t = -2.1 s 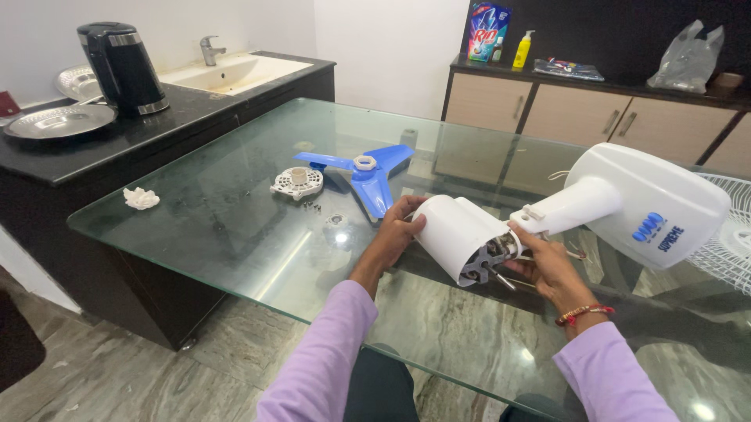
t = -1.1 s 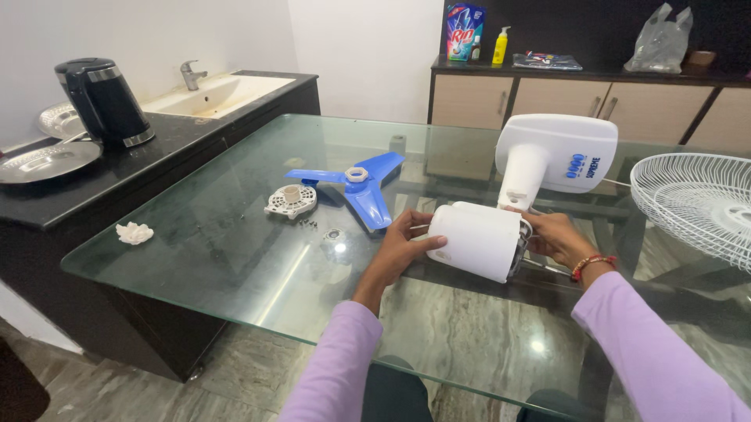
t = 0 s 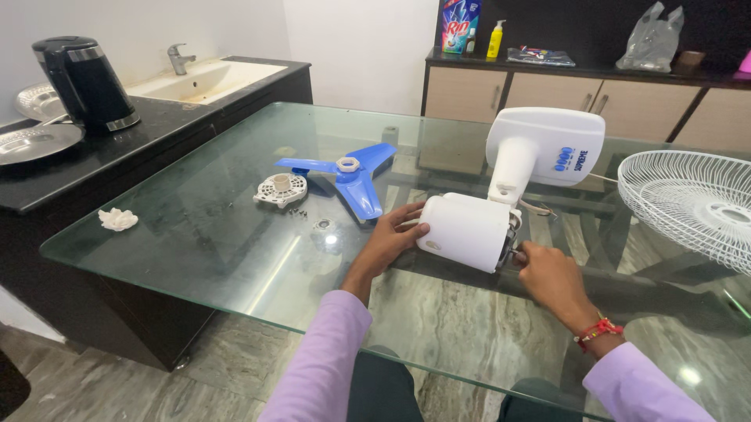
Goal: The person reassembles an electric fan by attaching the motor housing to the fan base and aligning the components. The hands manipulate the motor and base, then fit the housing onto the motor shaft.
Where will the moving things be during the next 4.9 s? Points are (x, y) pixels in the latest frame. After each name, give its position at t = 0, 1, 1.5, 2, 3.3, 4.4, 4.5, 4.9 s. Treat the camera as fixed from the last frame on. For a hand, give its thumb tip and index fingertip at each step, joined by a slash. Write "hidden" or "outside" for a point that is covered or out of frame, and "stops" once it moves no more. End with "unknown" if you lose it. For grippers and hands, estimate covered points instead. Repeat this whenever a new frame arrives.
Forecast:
white fan stand with motor: (521, 159) (516, 159) (515, 158) (516, 157) (548, 179) (592, 208) (592, 208) (598, 207)
white plastic motor housing: (465, 231) (471, 233) (468, 231) (468, 229) (416, 212) (426, 213) stops
left hand: (429, 228)/(425, 203) (433, 228)/(431, 206) (430, 226)/(427, 202) (436, 232)/(430, 200) (427, 234)/(380, 184) (426, 243)/(394, 179) (429, 244)/(393, 180) (430, 247)/(399, 183)
right hand: (525, 261)/(526, 260) (529, 260)/(520, 257) (528, 260)/(521, 258) (525, 256)/(518, 257) (439, 256)/(441, 273) (525, 209)/(505, 219) (516, 210)/(503, 215) (516, 211)/(507, 214)

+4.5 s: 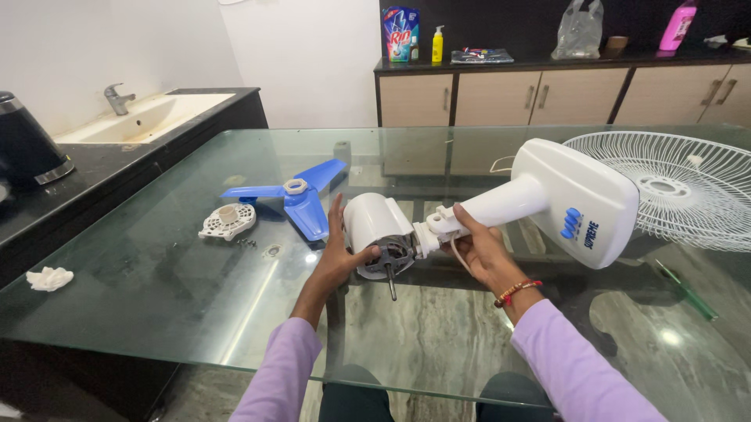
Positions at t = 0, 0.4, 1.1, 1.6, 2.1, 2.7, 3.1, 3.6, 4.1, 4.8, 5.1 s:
left hand: (380, 254)/(338, 195) (381, 258)/(344, 197) (359, 236)/(341, 198) (413, 209)/(370, 188) (405, 221)/(375, 198) (407, 225)/(378, 192) (406, 219)/(393, 200) (409, 216)/(379, 193) (409, 209)/(370, 184) (395, 203)/(363, 185) (393, 205)/(365, 187)

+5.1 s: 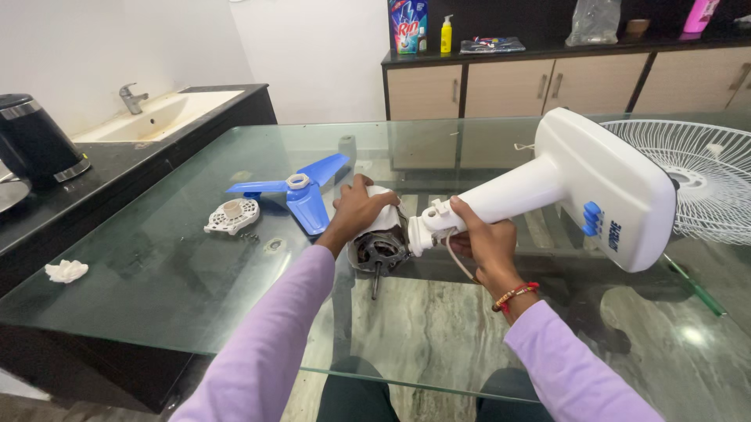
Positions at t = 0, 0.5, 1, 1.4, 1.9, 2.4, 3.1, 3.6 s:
white fan stand with motor: (542, 185) (542, 197) (546, 194) (544, 202) stops
left hand: (395, 203)/(367, 184) (398, 199)/(365, 182) (379, 205)/(397, 209) (406, 207)/(371, 187) (399, 200)/(375, 195) (390, 193)/(366, 192) (390, 194)/(360, 184) (393, 192)/(366, 183)
right hand: (455, 203)/(457, 212) (457, 207)/(458, 220) (459, 206)/(460, 219) (459, 206)/(460, 220) (460, 209)/(459, 223) (465, 214)/(465, 227) (475, 215)/(462, 237) (449, 215)/(455, 211)

